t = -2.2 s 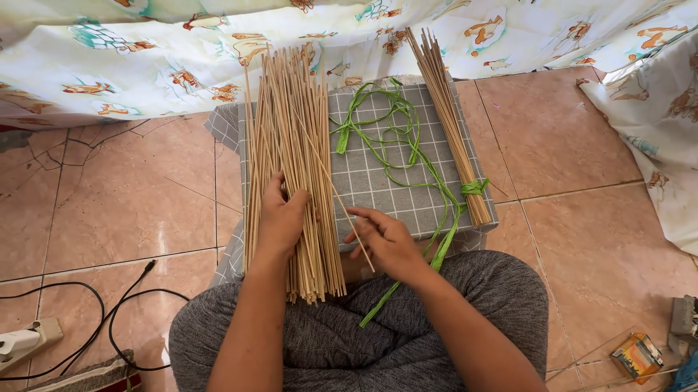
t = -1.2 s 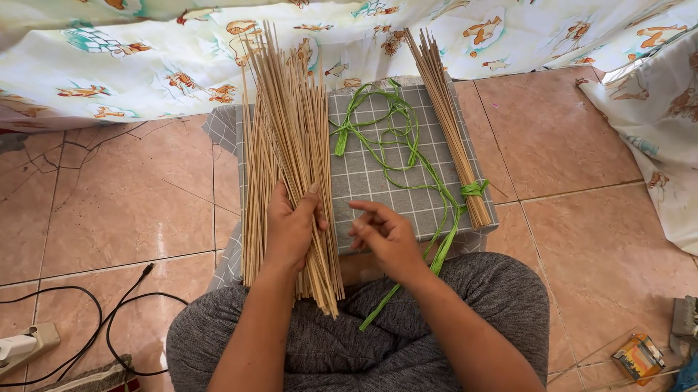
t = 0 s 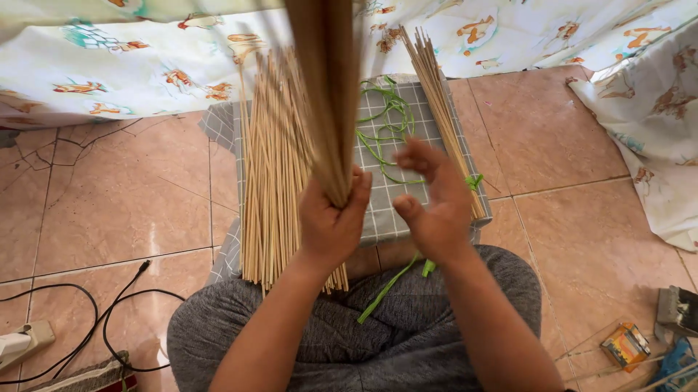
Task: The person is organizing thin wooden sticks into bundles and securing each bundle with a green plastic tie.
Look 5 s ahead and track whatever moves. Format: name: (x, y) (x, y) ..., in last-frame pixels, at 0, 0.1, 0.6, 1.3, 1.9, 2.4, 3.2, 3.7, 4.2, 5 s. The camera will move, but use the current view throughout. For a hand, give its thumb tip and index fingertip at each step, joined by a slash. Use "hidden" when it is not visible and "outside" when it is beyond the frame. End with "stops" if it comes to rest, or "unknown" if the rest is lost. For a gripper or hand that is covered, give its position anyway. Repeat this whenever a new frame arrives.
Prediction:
bundle of thin wooden sticks: (329, 93) (370, 86) (503, 77) (444, 85) (446, 84) (453, 85) (533, 107) (533, 116) stops
small handful of thin wooden sticks: hidden hidden hidden hidden hidden hidden (290, 161) (292, 168) (289, 160) (274, 162)
left hand: (370, 179)/(359, 179) (382, 186)/(374, 186) (380, 200)/(377, 200) (379, 188)/(368, 212) (381, 193)/(367, 211) (376, 200)/(363, 216) (328, 192)/(301, 189) (303, 194)/(298, 198) (311, 179)/(291, 175) (287, 192)/(291, 221)
right hand: (391, 199)/(408, 138) (375, 231)/(426, 96) (348, 158)/(351, 127) (343, 171)/(357, 148) (348, 157)/(358, 140) (345, 169)/(353, 154) (405, 158)/(408, 154) stops

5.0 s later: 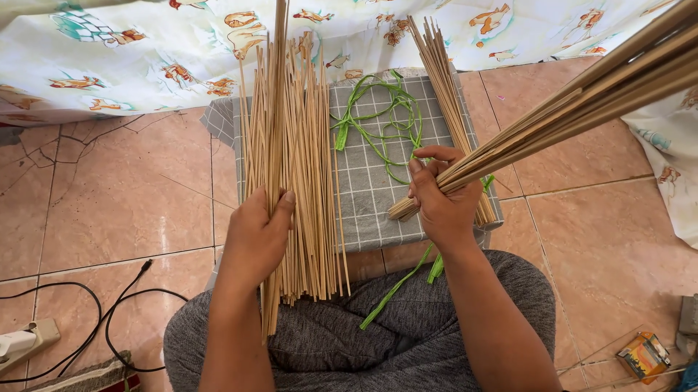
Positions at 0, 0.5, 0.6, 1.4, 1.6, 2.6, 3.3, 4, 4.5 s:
bundle of thin wooden sticks: (551, 120) (553, 111) (555, 107) (539, 97) (545, 108) (476, 91) (500, 88) (471, 85) (494, 91)
small handful of thin wooden sticks: (275, 163) (158, 139) (221, 126) (365, 97) (355, 96) hidden hidden hidden hidden
left hand: (288, 196)/(293, 225) (306, 182)/(332, 190) (344, 177)/(358, 190) (367, 182)/(376, 187) (375, 189)/(381, 186) (405, 217)/(384, 161) (400, 195)/(394, 175) (397, 198)/(390, 197) (405, 212)/(365, 224)
right hand: (412, 160)/(418, 156) (410, 162)/(413, 158) (410, 161)/(413, 157) (389, 165)/(383, 162) (379, 168)/(371, 166) (380, 152)/(363, 182) (362, 178)/(373, 150) (343, 191)/(356, 161) (369, 158)/(375, 146)

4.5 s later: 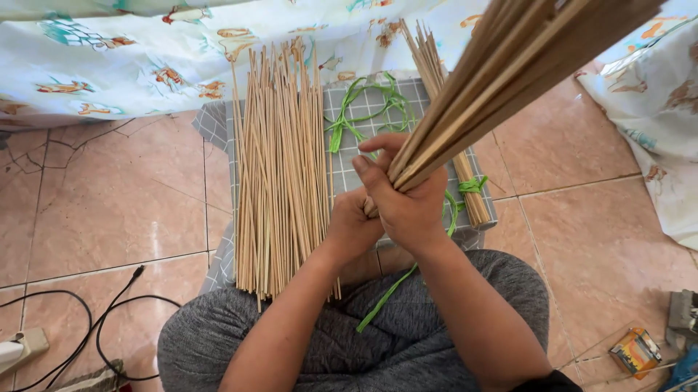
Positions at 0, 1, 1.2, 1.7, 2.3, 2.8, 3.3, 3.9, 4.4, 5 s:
bundle of thin wooden sticks: (480, 93) (461, 88) (462, 90) (477, 87) (446, 90) (447, 93) (377, 110) (399, 115) (279, 108) (279, 107)
green plastic tie: (449, 207) (449, 207) (449, 207) (449, 207) (449, 207) (449, 207) (449, 207) (440, 178) (487, 151) (440, 114)
left hand: (398, 212)/(358, 225) (393, 201)/(385, 186) (387, 201)/(385, 186) (385, 202)/(383, 189) (380, 197)/(367, 216) (413, 203)/(384, 205) (389, 198)/(383, 217) (407, 231)/(399, 218) (325, 194)/(328, 203) (321, 173)/(333, 186)
right hand: (361, 159)/(367, 147) (352, 158)/(383, 95) (354, 151)/(375, 103) (351, 155)/(366, 122) (349, 160)/(361, 140) (356, 141)/(363, 133) (461, 142)/(461, 130) (440, 150)/(440, 143) (498, 137)/(503, 127) (417, 204)/(399, 200)

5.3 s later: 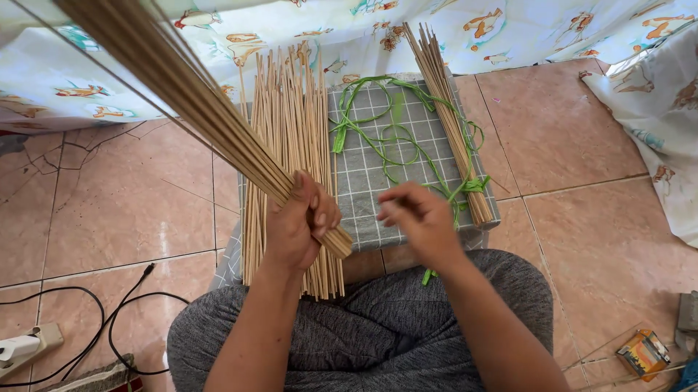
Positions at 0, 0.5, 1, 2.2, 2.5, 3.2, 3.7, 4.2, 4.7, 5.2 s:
bundle of thin wooden sticks: (207, 114) (256, 113) (233, 161) (247, 253) (245, 252) (227, 240) (196, 298) (156, 274) (190, 306) (173, 289)
green plastic tie: (458, 125) (440, 178) (395, 185) (387, 199) (373, 199) (362, 213) (379, 260) (363, 261) (406, 287) (390, 298)
left hand: (295, 172)/(310, 208) (370, 199)/(363, 230) (380, 236)/(343, 163) (380, 223)/(359, 218) (393, 223)/(379, 179) (353, 200)/(341, 184) (378, 291)/(350, 266) (344, 261)/(314, 245) (397, 320)/(364, 295) (345, 296)/(331, 281)
right hand: (385, 203)/(381, 196) (354, 255)/(344, 246) (364, 238)/(377, 230) (392, 196)/(386, 189) (382, 211)/(380, 201) (379, 241)/(367, 228) (392, 277)/(375, 256) (407, 309)/(419, 304) (404, 246)/(395, 250) (435, 301)/(427, 292)

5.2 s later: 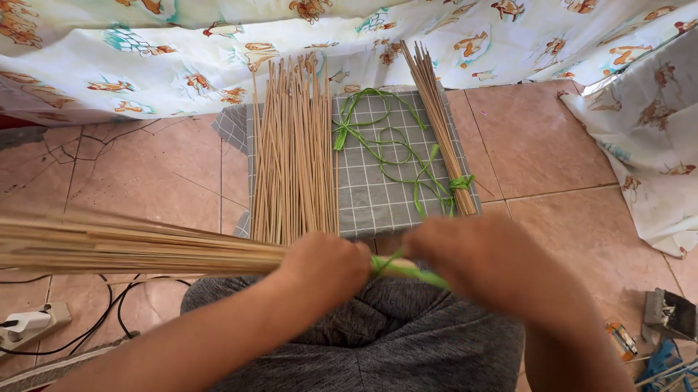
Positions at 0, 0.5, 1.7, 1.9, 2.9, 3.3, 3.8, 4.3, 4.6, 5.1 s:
bundle of thin wooden sticks: (196, 253) (196, 254) (234, 284) (201, 264) (231, 306) (305, 298) (347, 281) (342, 266) stops
green plastic tie: (384, 265) (367, 254) (402, 302) (361, 224) (382, 256) (371, 230) (378, 208) (367, 190) stops
left hand: (344, 270)/(332, 257) (318, 257)/(315, 246) (373, 318)/(353, 309) (333, 235)/(323, 233) (373, 277)/(349, 273) (372, 242)/(364, 213) (364, 201)/(377, 208) (362, 184)/(364, 178) (358, 183)/(365, 180) (369, 191)/(364, 179)
right hand: (421, 262)/(414, 254) (420, 309)/(422, 303) (404, 243)/(407, 246) (377, 300)/(388, 302) (391, 254)/(396, 266) (414, 265)/(412, 268) (396, 191)/(387, 207) (386, 177)/(373, 184) (403, 176)/(370, 176) (367, 189)/(366, 184)

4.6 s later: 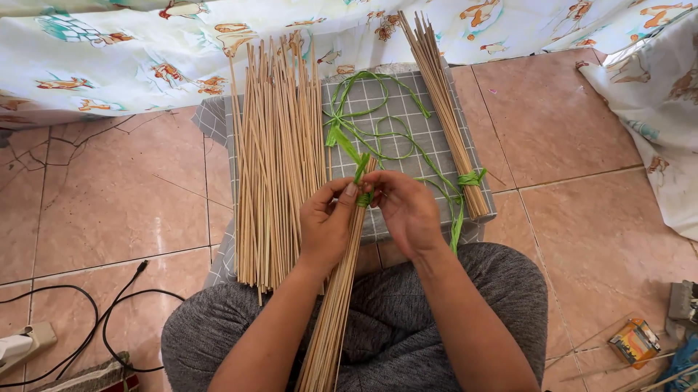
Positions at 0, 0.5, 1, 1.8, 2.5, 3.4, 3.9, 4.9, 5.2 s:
bundle of thin wooden sticks: (339, 283) (342, 282) (342, 283) (342, 287) (339, 281) (480, 108) (468, 124) (463, 127) (459, 121)
green plastic tie: (362, 187) (362, 191) (368, 206) (359, 203) (354, 203) (433, 220) (475, 230) hidden hidden
loose tangle of green plastic ties: (378, 134) (378, 134) (378, 134) (378, 134) (378, 134) (378, 134) (378, 134) (362, 128) (349, 131)
left hand: (352, 186)/(361, 182) (366, 193)/(360, 178) (370, 197)/(377, 195) (360, 194)/(365, 202) (334, 179)/(342, 193) (332, 192)/(338, 185) (436, 191)/(432, 156) (398, 167)/(411, 134) (351, 160)/(358, 165)
right hand: (404, 175)/(367, 175) (364, 191)/(362, 186) (374, 174)/(370, 190) (370, 208)/(368, 211) (393, 221)/(368, 207) (519, 223)/(536, 188) (475, 189)/(492, 148) (462, 193)/(477, 153) (458, 187)/(471, 148)

